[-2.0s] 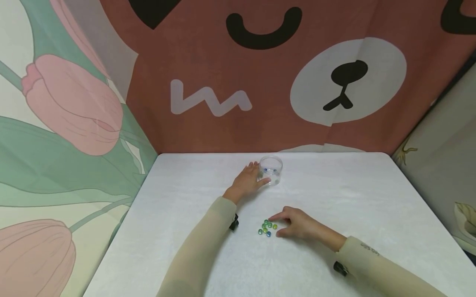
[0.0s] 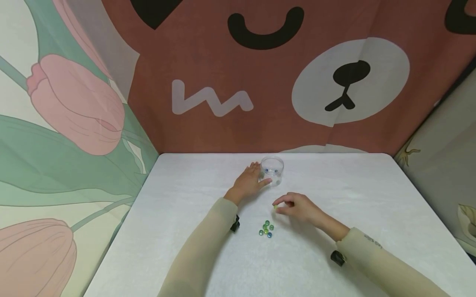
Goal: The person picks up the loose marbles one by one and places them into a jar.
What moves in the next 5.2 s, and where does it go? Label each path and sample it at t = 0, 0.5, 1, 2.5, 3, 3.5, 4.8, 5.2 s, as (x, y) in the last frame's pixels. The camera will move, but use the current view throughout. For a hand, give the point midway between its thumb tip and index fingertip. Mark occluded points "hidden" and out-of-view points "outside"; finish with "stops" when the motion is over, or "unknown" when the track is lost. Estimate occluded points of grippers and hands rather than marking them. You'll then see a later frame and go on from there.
yellow glass marble: (276, 208) (278, 196) (278, 184) (277, 164) (275, 167) stops
right hand: (277, 209) (279, 197) (279, 184) (278, 163) (278, 162) (279, 165) (273, 203) (274, 216)

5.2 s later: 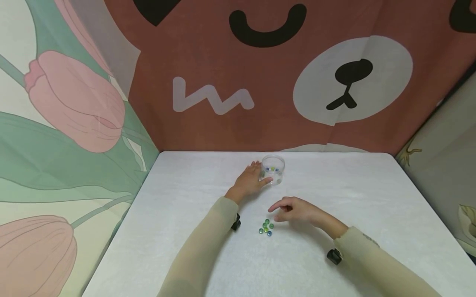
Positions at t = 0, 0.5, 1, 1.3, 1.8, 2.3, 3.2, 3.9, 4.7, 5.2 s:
green glass marble: (271, 225) (271, 225) (271, 225) (271, 225) (271, 225) (272, 220) (272, 202) (274, 183) (276, 170) (277, 165)
right hand: (274, 215) (274, 227) (273, 227) (273, 227) (273, 226) (274, 221) (274, 202) (277, 184) (278, 170) (279, 163)

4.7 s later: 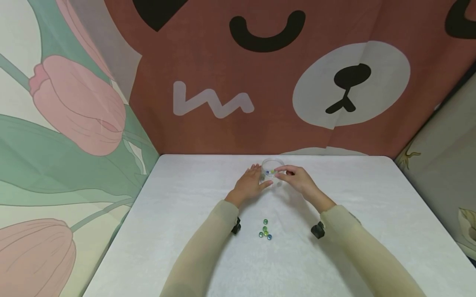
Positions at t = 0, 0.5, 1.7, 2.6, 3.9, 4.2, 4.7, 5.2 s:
green glass marble: (276, 172) (277, 168) hidden hidden (274, 186) stops
right hand: (278, 173) (278, 166) (279, 168) (275, 191) (268, 222) (268, 224) (268, 221) (269, 216)

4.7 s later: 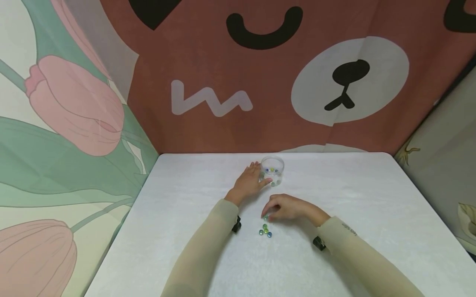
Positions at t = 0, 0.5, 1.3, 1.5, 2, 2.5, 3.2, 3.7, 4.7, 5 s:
green glass marble: (266, 219) (266, 213) (271, 192) (272, 187) (275, 173) (277, 165) (276, 164) hidden hidden hidden
right hand: (268, 219) (268, 214) (272, 193) (273, 188) (277, 173) (278, 164) (277, 162) (277, 162) (275, 173) (272, 197)

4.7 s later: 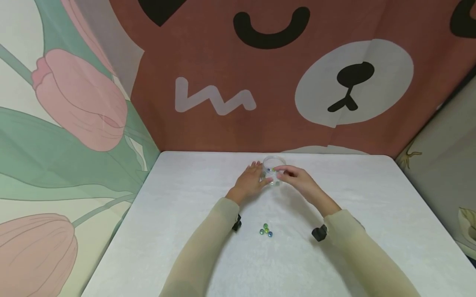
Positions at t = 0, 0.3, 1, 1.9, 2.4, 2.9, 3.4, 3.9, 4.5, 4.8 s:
green glass marble: (266, 225) (266, 225) (266, 225) (266, 225) (266, 225) (268, 218) (269, 208) (272, 193) (275, 174) (277, 168)
right hand: (277, 173) (274, 197) (268, 223) (268, 230) (268, 228) (271, 218) (272, 210) (272, 195) (276, 174) (278, 168)

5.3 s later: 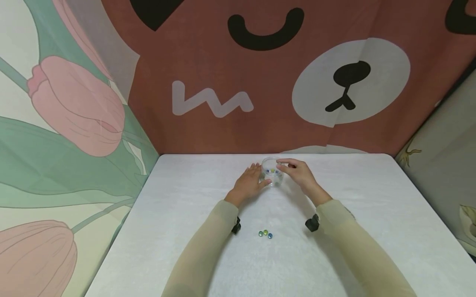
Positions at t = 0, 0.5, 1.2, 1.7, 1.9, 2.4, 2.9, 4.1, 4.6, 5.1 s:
right hand: (279, 163) (280, 161) (281, 163) (282, 177) (282, 183) (276, 204) (270, 220) (266, 233) (267, 229) (269, 227)

